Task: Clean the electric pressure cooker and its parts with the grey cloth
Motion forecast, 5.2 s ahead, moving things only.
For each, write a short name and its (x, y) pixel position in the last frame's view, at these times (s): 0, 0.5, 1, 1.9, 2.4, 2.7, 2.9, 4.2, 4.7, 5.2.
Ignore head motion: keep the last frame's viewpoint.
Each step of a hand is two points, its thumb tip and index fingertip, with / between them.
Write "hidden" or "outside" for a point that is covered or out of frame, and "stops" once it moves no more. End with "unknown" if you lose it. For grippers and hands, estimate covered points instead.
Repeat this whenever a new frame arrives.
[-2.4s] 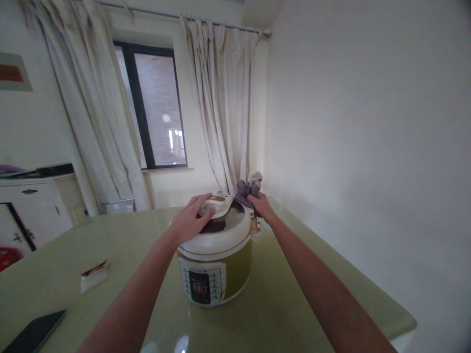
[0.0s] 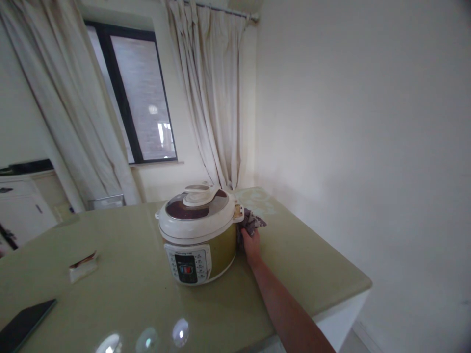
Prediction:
grey cloth: (249, 225) (249, 226) (251, 224) (223, 195) (226, 194) (228, 194) (214, 190) (209, 202) (236, 191) (238, 243)
right hand: (242, 229)/(244, 223) (242, 229)/(244, 222) (244, 226)/(245, 220) (218, 200)/(220, 190) unknown

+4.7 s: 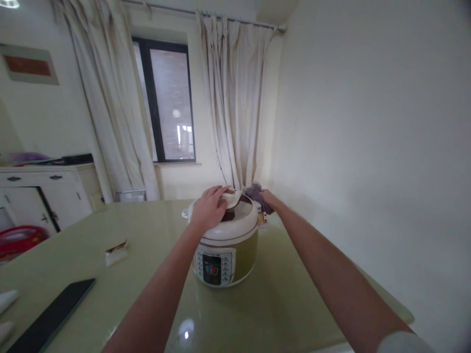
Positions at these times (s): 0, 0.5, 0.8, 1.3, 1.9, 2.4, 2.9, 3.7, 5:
grey cloth: (257, 197) (260, 251) (250, 242) (264, 203) (263, 229) (261, 239) (263, 244) (259, 243) (256, 249)
left hand: (223, 200)/(228, 188) (222, 194)/(221, 184) (213, 199)/(216, 189) (234, 246)/(205, 225) (188, 245)/(182, 228) (182, 243)/(181, 234) (186, 246)/(179, 233) stops
right hand: (252, 192)/(252, 197) (255, 249)/(262, 239) (250, 242)/(259, 227) (260, 196)/(262, 201) (265, 224)/(267, 218) (261, 238)/(265, 226) (261, 244)/(272, 226) (259, 245)/(260, 228) (257, 251)/(254, 237)

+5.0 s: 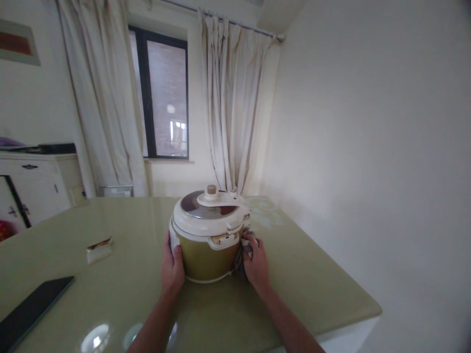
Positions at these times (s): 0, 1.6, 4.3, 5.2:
grey cloth: (246, 247) (209, 267) (230, 204) (248, 249)
right hand: (247, 249)/(244, 235) (211, 283)/(206, 263) (221, 199)/(221, 193) (245, 229)/(242, 231)

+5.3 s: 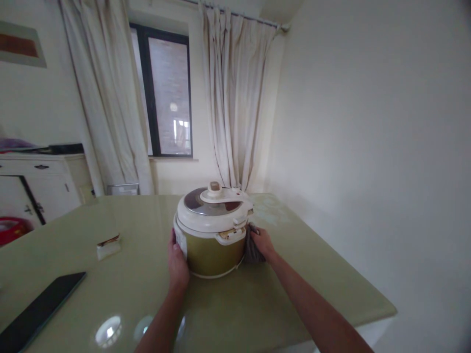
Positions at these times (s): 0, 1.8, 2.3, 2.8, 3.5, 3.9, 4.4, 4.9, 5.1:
grey cloth: (253, 246) (163, 231) (232, 209) (204, 223) (243, 212) (207, 224) (219, 220) (254, 206) (258, 214)
right hand: (252, 229)/(247, 231) (168, 237)/(170, 232) (228, 195)/(228, 191) (194, 209)/(192, 206) (230, 217)/(225, 200) (201, 223)/(192, 212) (226, 230)/(214, 220) (252, 198)/(252, 191) (254, 209)/(252, 210)

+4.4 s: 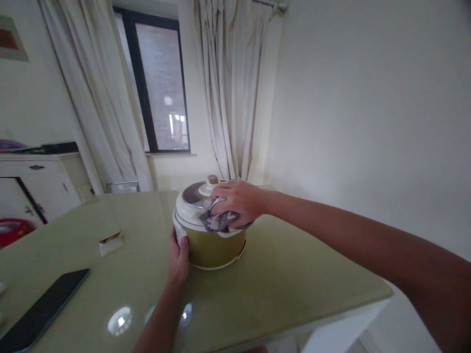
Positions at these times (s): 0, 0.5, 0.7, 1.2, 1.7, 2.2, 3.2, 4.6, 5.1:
grey cloth: (219, 215) (254, 199) (258, 206) (256, 203) (253, 204) (248, 206) (226, 187) (238, 193) (232, 184)
left hand: (183, 236)/(176, 223) (183, 236)/(175, 224) (183, 236)/(174, 224) (183, 237)/(174, 226) (182, 237)/(173, 225) (182, 237)/(173, 227) (171, 235)/(169, 226) unknown
right hand: (226, 224)/(214, 214) (252, 192)/(251, 184) (254, 202)/(252, 203) (251, 196)/(248, 200) unknown

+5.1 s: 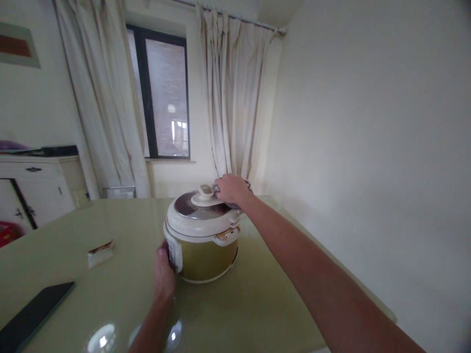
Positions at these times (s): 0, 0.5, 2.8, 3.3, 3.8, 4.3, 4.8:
grey cloth: (230, 194) (205, 211) (251, 249) stops
black smartphone: (35, 314) (35, 314) hidden hidden (71, 316) (71, 312) (68, 314)
right hand: (217, 191)/(218, 187) (205, 223)/(202, 212) (255, 237)/(256, 235) stops

